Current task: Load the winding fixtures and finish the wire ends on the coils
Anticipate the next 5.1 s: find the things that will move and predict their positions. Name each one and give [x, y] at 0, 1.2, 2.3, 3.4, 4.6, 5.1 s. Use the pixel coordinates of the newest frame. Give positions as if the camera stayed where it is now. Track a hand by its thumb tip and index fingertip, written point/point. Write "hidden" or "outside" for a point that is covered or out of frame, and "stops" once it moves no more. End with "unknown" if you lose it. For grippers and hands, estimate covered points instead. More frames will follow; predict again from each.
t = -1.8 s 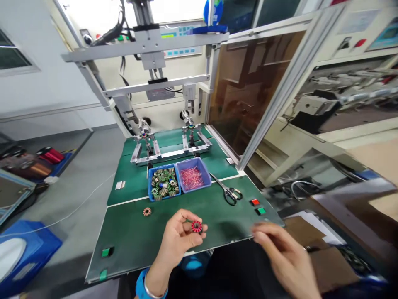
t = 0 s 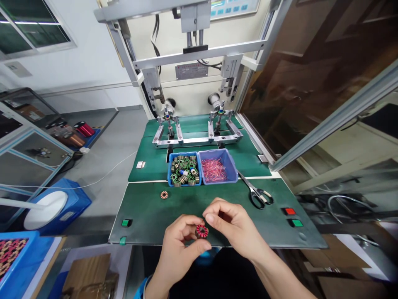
left hand: [211, 242]/[202, 226] [212, 244]/[199, 219] [209, 233]/[198, 216] [202, 228]/[196, 214] stops
right hand: [205, 214]/[208, 223] [207, 221]/[209, 226] [211, 218]/[209, 225] [205, 225]/[204, 233] [211, 219]/[208, 226] [211, 219]/[208, 225]

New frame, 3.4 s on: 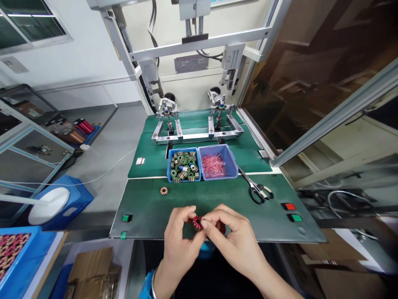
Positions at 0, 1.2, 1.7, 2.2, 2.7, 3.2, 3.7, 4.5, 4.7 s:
right hand: [204, 220]/[202, 228] [209, 215]/[206, 221] [210, 214]/[207, 221] [210, 216]/[207, 221] stops

